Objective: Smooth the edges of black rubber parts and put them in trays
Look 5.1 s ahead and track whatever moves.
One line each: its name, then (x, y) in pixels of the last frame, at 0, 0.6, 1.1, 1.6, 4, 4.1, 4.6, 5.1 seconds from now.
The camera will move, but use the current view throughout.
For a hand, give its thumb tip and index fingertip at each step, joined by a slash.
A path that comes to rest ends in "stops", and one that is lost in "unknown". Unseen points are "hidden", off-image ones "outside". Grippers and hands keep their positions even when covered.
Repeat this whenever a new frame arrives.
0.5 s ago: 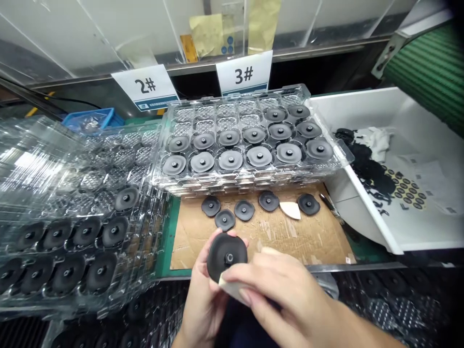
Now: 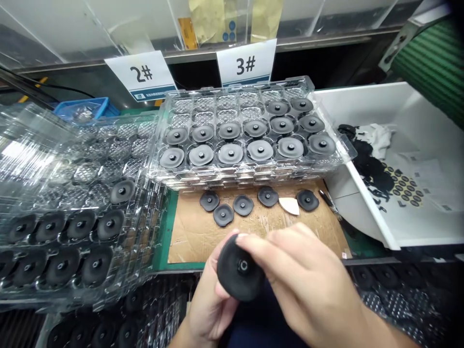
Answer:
black rubber part: (241, 267) (237, 282) (243, 279) (244, 281) (246, 302) (241, 281) (241, 270) (234, 251)
white wedge-shaped smoothing pad: (251, 250) (262, 225) (268, 231) hidden (238, 287) (246, 257) (284, 252) (242, 240)
left hand: (241, 271)/(234, 235) (244, 290)/(241, 246) (233, 285)/(247, 245) (240, 276)/(242, 244) (248, 279)/(255, 251) (234, 285)/(246, 249) (233, 282)/(242, 238) (219, 258)/(226, 229)
right hand: (263, 267)/(242, 255) (273, 229)/(258, 220) (276, 240)/(260, 225) (253, 265)/(226, 268) (263, 289)/(235, 288) (269, 261)/(244, 263) (286, 262)/(272, 248) (261, 241)/(246, 234)

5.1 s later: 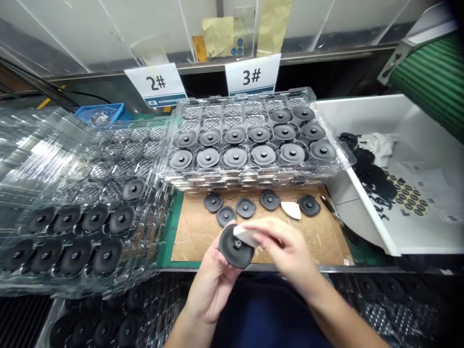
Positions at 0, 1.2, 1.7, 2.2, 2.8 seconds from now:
black rubber part: (237, 246) (242, 244) (249, 248) (296, 242) (318, 267)
white wedge-shaped smoothing pad: (246, 235) (267, 250) (282, 233) (299, 231) (299, 231)
left hand: (223, 251)/(230, 226) (229, 253)/(235, 221) (234, 258)/(242, 223) (290, 265)/(297, 232) (336, 300)/(294, 212)
right hand: (263, 237)/(249, 230) (281, 258)/(265, 246) (286, 232)/(279, 223) (311, 239)/(300, 239) (335, 278)/(323, 264)

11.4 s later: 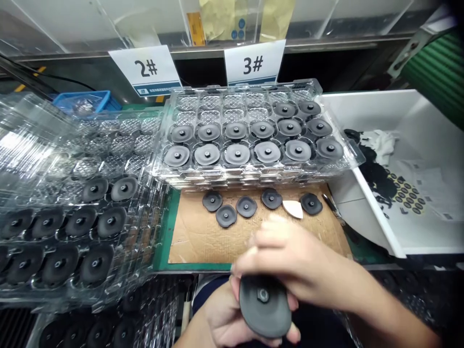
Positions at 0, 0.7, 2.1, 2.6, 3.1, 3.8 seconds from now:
white wedge-shaped smoothing pad: hidden (258, 234) (250, 246) (259, 250) (229, 247) (248, 239)
black rubber part: (264, 304) (239, 256) (233, 246) (220, 232) (220, 238) (212, 239)
left hand: (239, 275)/(253, 262) (217, 257)/(243, 235) (223, 265)/(221, 223) (209, 239)/(211, 217) (223, 245)/(209, 218) (203, 251)/(198, 220)
right hand: (262, 274)/(242, 277) (259, 246)/(253, 232) (259, 265)/(241, 255) (262, 249)/(256, 243) (240, 252)/(225, 240) (251, 236)/(245, 231)

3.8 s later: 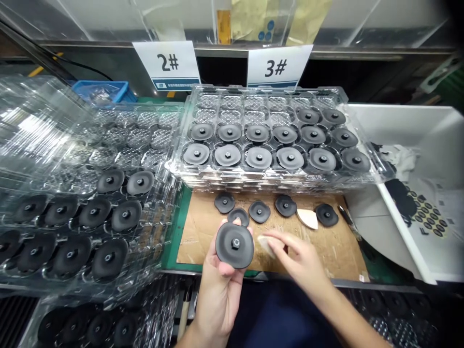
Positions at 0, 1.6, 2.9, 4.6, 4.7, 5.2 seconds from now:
white wedge-shaped smoothing pad: (266, 246) hidden hidden (290, 270) (289, 240) (299, 240)
black rubber part: (235, 245) (275, 283) (260, 296) (276, 302) (276, 286) (281, 269)
left hand: (228, 257)/(217, 222) (283, 289)/(285, 262) (263, 318)/(264, 254) (293, 298)/(292, 271) (294, 299)/(293, 263) (282, 255)/(303, 240)
right hand: (270, 243)/(261, 237) (312, 269)/(285, 265) (288, 292)/(254, 289) (333, 299)/(296, 292) (332, 255)/(308, 245) (320, 247)/(307, 245)

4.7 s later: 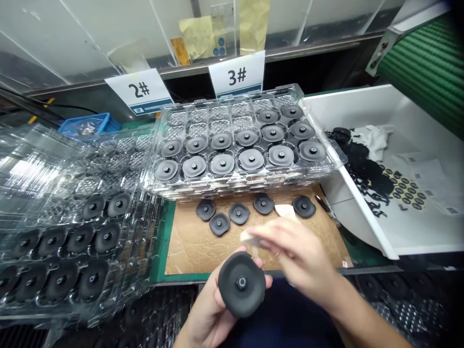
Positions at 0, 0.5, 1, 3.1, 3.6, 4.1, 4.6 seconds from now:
white wedge-shaped smoothing pad: (249, 239) (277, 236) (277, 234) (277, 234) (277, 234) (277, 234) (281, 236)
black rubber part: (241, 284) (248, 267) (264, 268) (244, 118) stops
black rubber part: hidden hidden hidden outside (419, 150) (304, 201) (237, 230)
left hand: (232, 293)/(246, 260) (230, 254)/(255, 237) (268, 288)/(251, 231) unknown
right hand: (270, 248)/(250, 241) (290, 240)/(278, 240) (289, 266)/(277, 247) outside (413, 176)/(399, 127) unknown

